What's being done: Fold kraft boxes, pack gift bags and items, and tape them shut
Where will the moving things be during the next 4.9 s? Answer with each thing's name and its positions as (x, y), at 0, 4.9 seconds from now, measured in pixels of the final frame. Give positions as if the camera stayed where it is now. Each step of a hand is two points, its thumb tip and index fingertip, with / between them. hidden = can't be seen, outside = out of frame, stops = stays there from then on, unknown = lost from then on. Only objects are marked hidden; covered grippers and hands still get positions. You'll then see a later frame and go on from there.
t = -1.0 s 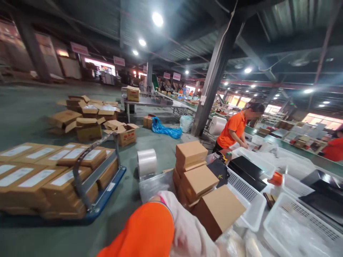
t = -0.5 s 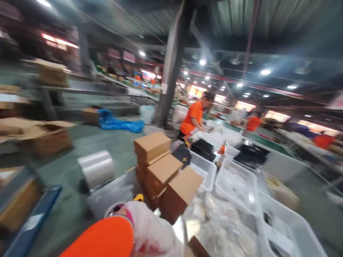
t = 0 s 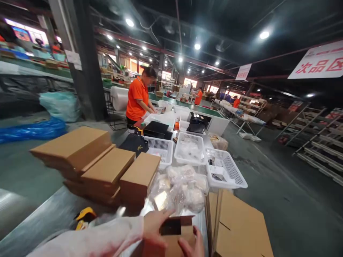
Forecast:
kraft cardboard box: (171, 239) (117, 221)
left hand: (164, 253)/(174, 212) (82, 232)/(100, 215)

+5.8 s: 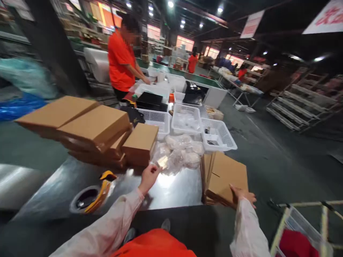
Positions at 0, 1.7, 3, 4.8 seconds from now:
kraft cardboard box: (228, 178) (172, 186) (169, 184) (165, 192)
yellow tape dispenser with tape roll: (94, 195) (94, 195) (94, 195) (178, 166)
left hand: (160, 166)/(157, 170) (190, 168)/(187, 170) unknown
right hand: (231, 183)/(243, 191) (148, 198)/(148, 198) (143, 199)/(149, 180) (139, 201)/(145, 181)

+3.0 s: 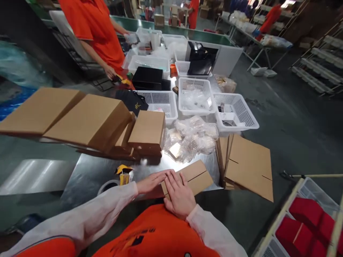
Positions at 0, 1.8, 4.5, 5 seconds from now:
kraft cardboard box: (188, 182) (185, 183) (70, 189) (70, 189)
yellow tape dispenser with tape roll: (118, 181) (194, 162) hidden hidden
right hand: (162, 198)/(164, 177) (158, 199)/(160, 177) (212, 156)/(218, 153) (264, 174)/(276, 177)

